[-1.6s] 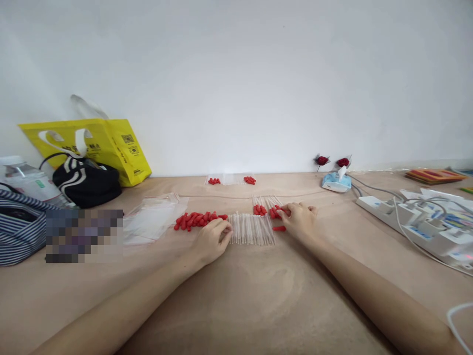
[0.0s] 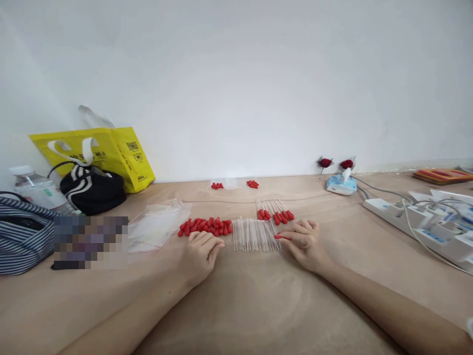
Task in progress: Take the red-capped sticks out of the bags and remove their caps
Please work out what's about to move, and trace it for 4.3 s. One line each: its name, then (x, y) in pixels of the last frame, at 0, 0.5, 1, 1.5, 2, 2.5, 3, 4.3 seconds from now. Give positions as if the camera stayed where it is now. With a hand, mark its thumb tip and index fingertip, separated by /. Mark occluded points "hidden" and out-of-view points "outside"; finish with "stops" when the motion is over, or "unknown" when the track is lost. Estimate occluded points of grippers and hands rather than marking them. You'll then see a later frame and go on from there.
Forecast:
red rubber cap: (279, 237) (280, 222) (284, 223) hidden hidden hidden hidden hidden
clear glass stick: (220, 246) (234, 219) (238, 223) hidden hidden hidden hidden hidden
red rubber cap: hidden hidden hidden (288, 213) (283, 213) (256, 249) (254, 253) (285, 226)
clear glass stick: hidden hidden hidden hidden hidden (243, 249) (244, 254) (245, 218)
left hand: (224, 241)/(225, 246) (230, 223)/(235, 217) (235, 223)/(240, 219) (236, 220)/(239, 221) (230, 237)/(236, 229) (243, 247)/(244, 249) (244, 251)/(243, 255) (242, 218)/(245, 215)
right hand: (278, 238)/(274, 237) (285, 223)/(283, 221) (289, 216)/(293, 224) (286, 218)/(287, 226) (281, 219)/(280, 224) (256, 254)/(255, 246) (259, 255)/(257, 254) (285, 222)/(286, 227)

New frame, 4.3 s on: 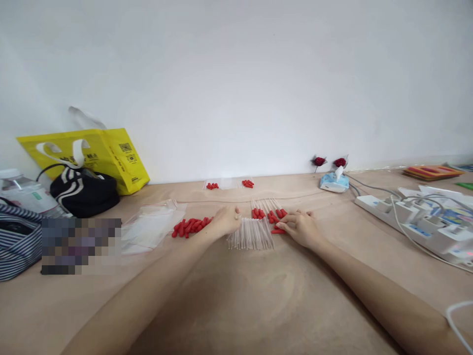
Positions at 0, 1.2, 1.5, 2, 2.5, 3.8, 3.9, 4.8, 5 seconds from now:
red rubber cap: hidden (280, 212) (282, 208) (253, 244) (249, 250) (284, 216) (283, 221) hidden hidden
clear glass stick: hidden hidden hidden (243, 246) (239, 251) (234, 220) (238, 214) hidden hidden
left hand: (237, 219)/(240, 216) (225, 245)/(228, 246) (225, 245)/(228, 247) (237, 248)/(244, 239) (237, 249)/(238, 251) (233, 225)/(237, 224) (238, 224)/(240, 222) (232, 236)/(237, 234) (228, 239)/(232, 240)
right hand: (279, 222)/(280, 227) (279, 215)/(285, 215) (282, 209)/(287, 206) (257, 244)/(251, 243) (250, 250)/(250, 250) (285, 215)/(285, 217) (284, 217)/(284, 220) (259, 212)/(267, 214) (260, 212)/(267, 217)

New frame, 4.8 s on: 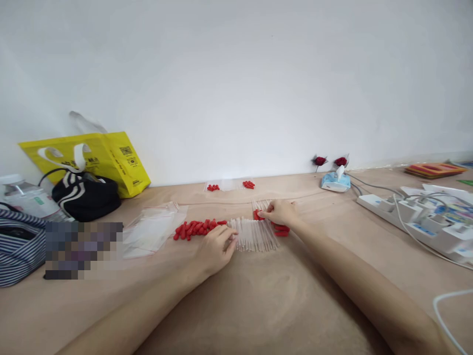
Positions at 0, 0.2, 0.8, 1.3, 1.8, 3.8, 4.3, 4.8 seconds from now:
red rubber cap: (261, 215) (262, 216) (257, 245) (257, 249) (253, 254) hidden hidden hidden
red rubber cap: hidden hidden hidden hidden hidden hidden (264, 237) (249, 256)
clear glass stick: hidden hidden hidden hidden hidden hidden (242, 236) (239, 258)
left hand: (234, 238)/(239, 236) (230, 241)/(234, 242) (237, 246)/(243, 235) (243, 251)/(247, 251) (242, 253)/(242, 258) (225, 227)/(230, 231) (225, 246)/(228, 236) (238, 258)/(235, 262)
right hand: (260, 213)/(269, 215) (262, 213)/(269, 218) (264, 246)/(266, 247) (257, 253)/(257, 249) (258, 257)/(256, 257) unknown

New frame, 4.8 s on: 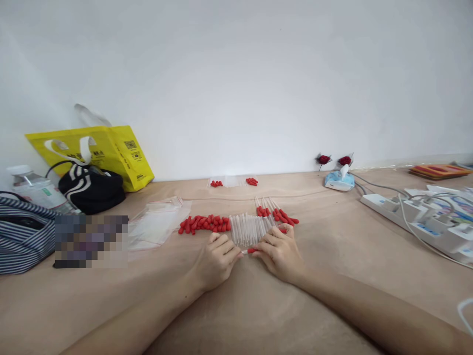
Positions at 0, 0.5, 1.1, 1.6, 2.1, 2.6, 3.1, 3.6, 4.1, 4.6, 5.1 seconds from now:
red rubber cap: (252, 250) (252, 254) (254, 252) (293, 219) (292, 219) hidden hidden hidden hidden hidden hidden
clear glass stick: (243, 252) (243, 255) (244, 252) (230, 216) (237, 220) hidden hidden hidden hidden hidden hidden
red rubber cap: hidden hidden hidden hidden hidden (281, 213) (261, 236) (250, 249) (252, 252) (281, 215) (288, 217)
clear glass stick: hidden hidden hidden hidden hidden hidden (245, 228) (242, 250) (243, 252) (230, 216) (239, 216)
left hand: (242, 252)/(239, 256) (239, 253)/(236, 259) (235, 249)/(235, 254) (231, 216)/(231, 213) (235, 218)/(237, 215) (231, 224)/(234, 218) (234, 240)/(240, 229) (241, 249)/(237, 253) (237, 249)/(234, 254) (228, 218)/(232, 215) (240, 216)/(239, 211)
right hand: (253, 251)/(253, 250) (256, 255)/(254, 257) (262, 250)/(258, 251) (291, 212)/(295, 217) (286, 210)/(291, 217) (279, 211)/(286, 217) (263, 236)/(268, 240) (253, 250)/(250, 249) (260, 252)/(256, 253) (278, 215)/(278, 216) (287, 212)/(287, 218)

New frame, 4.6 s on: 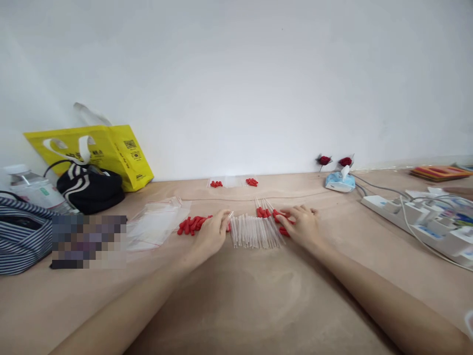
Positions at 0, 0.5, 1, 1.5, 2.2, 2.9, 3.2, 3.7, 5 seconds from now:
red rubber cap: hidden hidden (277, 214) (277, 214) (253, 246) (249, 253) (256, 246) (288, 208) hidden
clear glass stick: hidden hidden hidden hidden (242, 248) (240, 253) (240, 249) (251, 220) hidden
left hand: (228, 219)/(232, 216) (240, 217)/(239, 212) (238, 216)/(238, 215) (226, 237)/(227, 240) (237, 247)/(240, 246) (235, 250)/(235, 253) (230, 247)/(231, 251) (249, 223)/(253, 214) (228, 238)/(229, 233)
right hand: (279, 216)/(278, 217) (287, 213)/(287, 219) (275, 210)/(280, 214) (273, 210)/(279, 210) (250, 248)/(250, 245) (256, 251)/(255, 254) (261, 244)/(257, 245) (286, 211)/(285, 211) (269, 208)/(275, 212)

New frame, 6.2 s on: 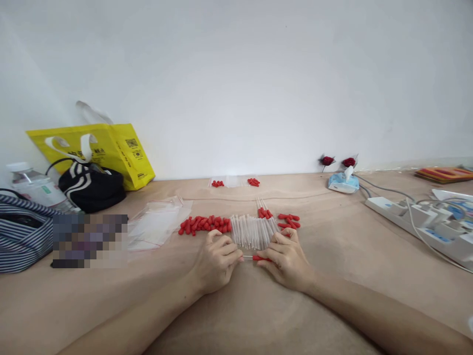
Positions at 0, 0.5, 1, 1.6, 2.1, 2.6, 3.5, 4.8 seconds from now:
red rubber cap: (257, 257) (259, 258) (288, 205) (288, 208) (288, 204) (289, 199) stops
clear glass stick: (247, 257) (247, 259) (252, 218) (266, 224) hidden hidden hidden hidden
red rubber cap: hidden hidden hidden hidden (269, 213) (268, 214) (262, 249) (287, 210)
clear glass stick: hidden hidden hidden hidden (265, 204) (265, 204) (251, 248) (243, 215)
left hand: (241, 255)/(240, 261) (235, 255)/(236, 262) (247, 222)/(249, 231) (262, 225)/(264, 225) (239, 247)/(240, 249) (237, 244)/(239, 249) (244, 250)/(248, 247) (243, 217)/(241, 220)
right hand: (257, 261)/(259, 258) (263, 260)/(261, 261) (286, 206)/(286, 208) (285, 206)/(289, 214) (271, 209)/(276, 214) (266, 211)/(270, 212) (265, 249)/(264, 250) (286, 203)/(288, 208)

